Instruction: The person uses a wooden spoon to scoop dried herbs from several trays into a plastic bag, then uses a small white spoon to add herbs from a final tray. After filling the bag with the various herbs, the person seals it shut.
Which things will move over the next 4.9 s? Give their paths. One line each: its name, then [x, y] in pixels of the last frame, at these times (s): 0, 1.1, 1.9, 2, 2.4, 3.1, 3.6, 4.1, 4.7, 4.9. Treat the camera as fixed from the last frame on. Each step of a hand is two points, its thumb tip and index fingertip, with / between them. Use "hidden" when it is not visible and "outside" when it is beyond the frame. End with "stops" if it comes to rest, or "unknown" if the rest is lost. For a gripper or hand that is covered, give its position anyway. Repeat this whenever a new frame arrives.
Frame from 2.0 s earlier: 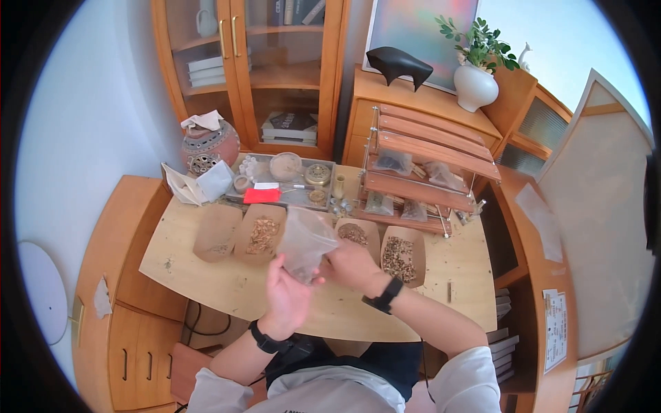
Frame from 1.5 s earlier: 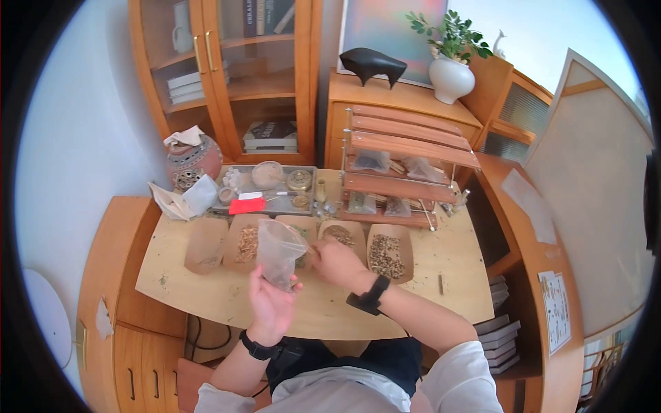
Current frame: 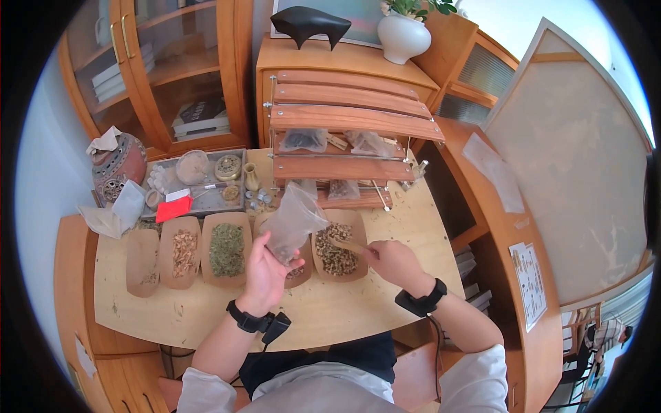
translucent plastic bag of herbs: [293, 222] [292, 224] [293, 224] [292, 224] [292, 225] [292, 224] [293, 224] [293, 225] [301, 230] [303, 232]
wooden spoon-like tongs: [349, 246] [369, 257] [345, 251] [344, 251] [339, 257] [363, 241] [351, 245] [348, 246] [363, 217] [345, 221]
right hand: [364, 252]/[371, 255] [388, 265]/[393, 265] [359, 259]/[365, 261] [359, 260]/[366, 259] [361, 265]/[363, 261] [378, 246]/[382, 247] [367, 249]/[372, 255] [360, 254]/[362, 253] [392, 232]/[383, 239] [374, 234]/[370, 237]

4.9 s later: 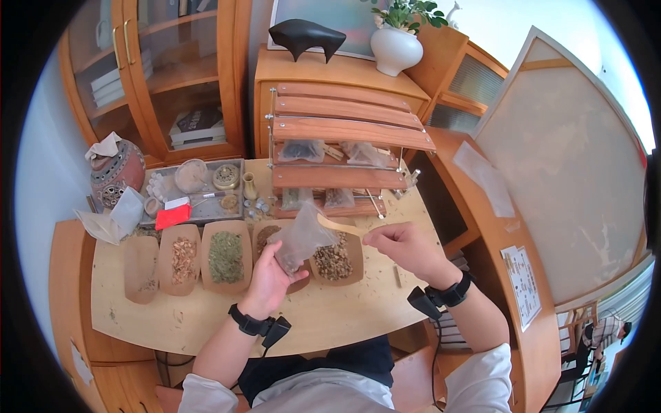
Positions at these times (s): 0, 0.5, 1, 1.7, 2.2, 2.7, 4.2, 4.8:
translucent plastic bag of herbs: [303, 239] [304, 240] [307, 239] [303, 259] [326, 277] [311, 294] [302, 278] [292, 232]
wooden spoon-like tongs: [343, 227] [346, 227] [374, 217] [352, 254] [352, 248] [323, 268] [346, 251] [337, 237]
left hand: [278, 241]/[292, 239] [279, 241]/[294, 241] [281, 243]/[297, 241] [293, 265]/[313, 271] [304, 281]/[316, 271] [308, 307]/[301, 282] [267, 285]/[294, 279] [260, 238]/[281, 232]
right hand: [371, 238]/[367, 242] [370, 239]/[370, 241] [383, 239]/[381, 244] [364, 268]/[371, 268] [356, 276]/[355, 277] [330, 292]/[332, 297] [353, 271]/[353, 270] [352, 247]/[354, 242]

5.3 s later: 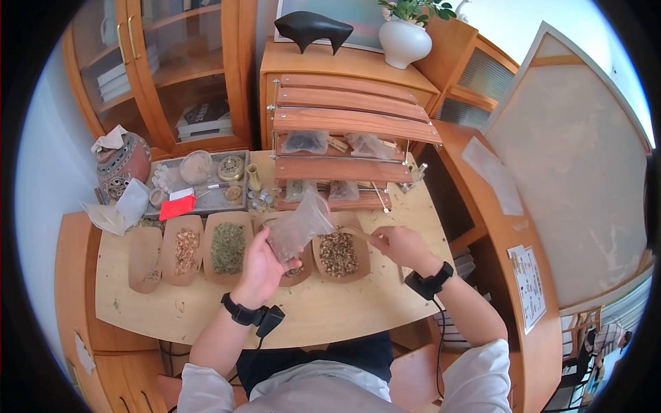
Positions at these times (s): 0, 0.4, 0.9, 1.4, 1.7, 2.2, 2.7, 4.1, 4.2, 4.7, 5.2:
wooden spoon-like tongs: [358, 233] [362, 250] [351, 247] [370, 263] [352, 255] [364, 240] [343, 250] [345, 227] [353, 223] [358, 258] [340, 250]
right hand: [375, 241]/[378, 241] [378, 255]/[382, 261] [366, 258]/[371, 256] [385, 270]/[392, 273] [366, 263]/[375, 265] [381, 244]/[388, 253] [356, 255]/[363, 258] [369, 236]/[369, 239] [377, 235]/[376, 239] [374, 260]/[383, 271] [352, 255]/[360, 257]

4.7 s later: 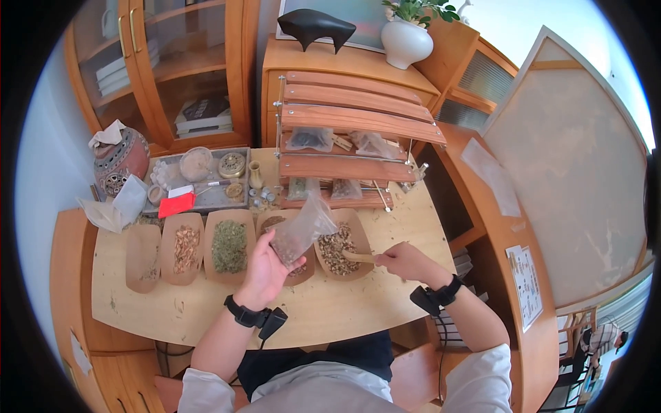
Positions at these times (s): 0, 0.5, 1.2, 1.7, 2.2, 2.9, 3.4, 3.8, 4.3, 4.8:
wooden spoon-like tongs: [362, 257] [344, 248] [356, 246] [342, 244] [361, 229] [364, 219] [351, 242] [353, 242] [344, 245] [363, 222]
right hand: [378, 259]/[386, 270] [356, 253]/[364, 256] [374, 248]/[382, 257] [354, 250]/[361, 254] [379, 241]/[379, 242] [384, 233]/[384, 238] [367, 242]/[370, 245] [370, 246]/[374, 252] [358, 252]/[364, 255] [383, 234]/[377, 239]

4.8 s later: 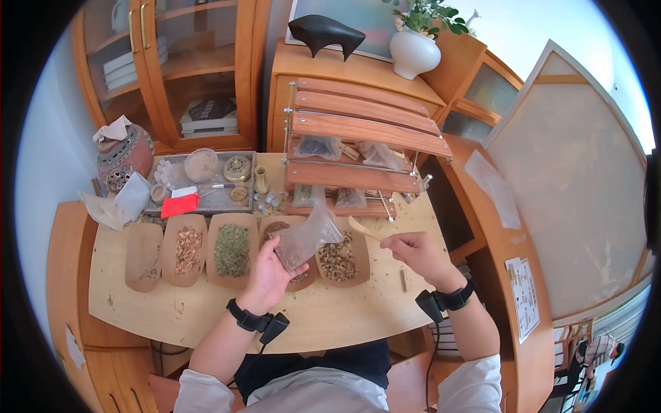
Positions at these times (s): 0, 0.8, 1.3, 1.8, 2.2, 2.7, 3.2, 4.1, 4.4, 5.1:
wooden spoon-like tongs: [368, 231] [372, 260] [344, 257] [358, 244] [354, 229] [373, 231] [349, 246] [354, 253] [343, 249] [369, 226]
right hand: [388, 244]/[381, 248] [388, 263]/[394, 271] [357, 261]/[364, 267] [380, 254]/[374, 260] [375, 241]/[373, 245] [391, 244]/[390, 242] [362, 247]/[363, 247] [368, 254]/[374, 264] [358, 255]/[363, 260] [393, 240]/[386, 246]

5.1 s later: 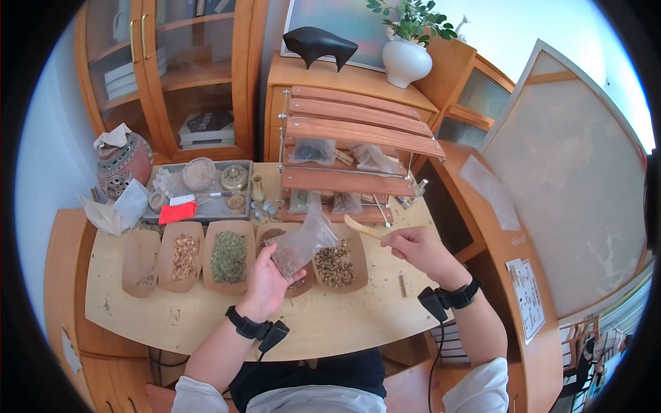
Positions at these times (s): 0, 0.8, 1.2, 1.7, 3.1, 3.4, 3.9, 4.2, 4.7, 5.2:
wooden spoon-like tongs: [365, 228] [363, 243] [362, 254] [342, 257] [366, 231] [362, 272] [340, 261] [346, 253] [350, 233] [367, 230]
right hand: [389, 241]/[383, 248] [377, 246]/[380, 250] [378, 258]/[382, 261] [356, 260]/[363, 267] [390, 241]/[388, 247] [381, 272]/[388, 280] [353, 263]/[360, 271] [363, 260]/[359, 266] [376, 242]/[373, 250] [389, 242]/[388, 245]

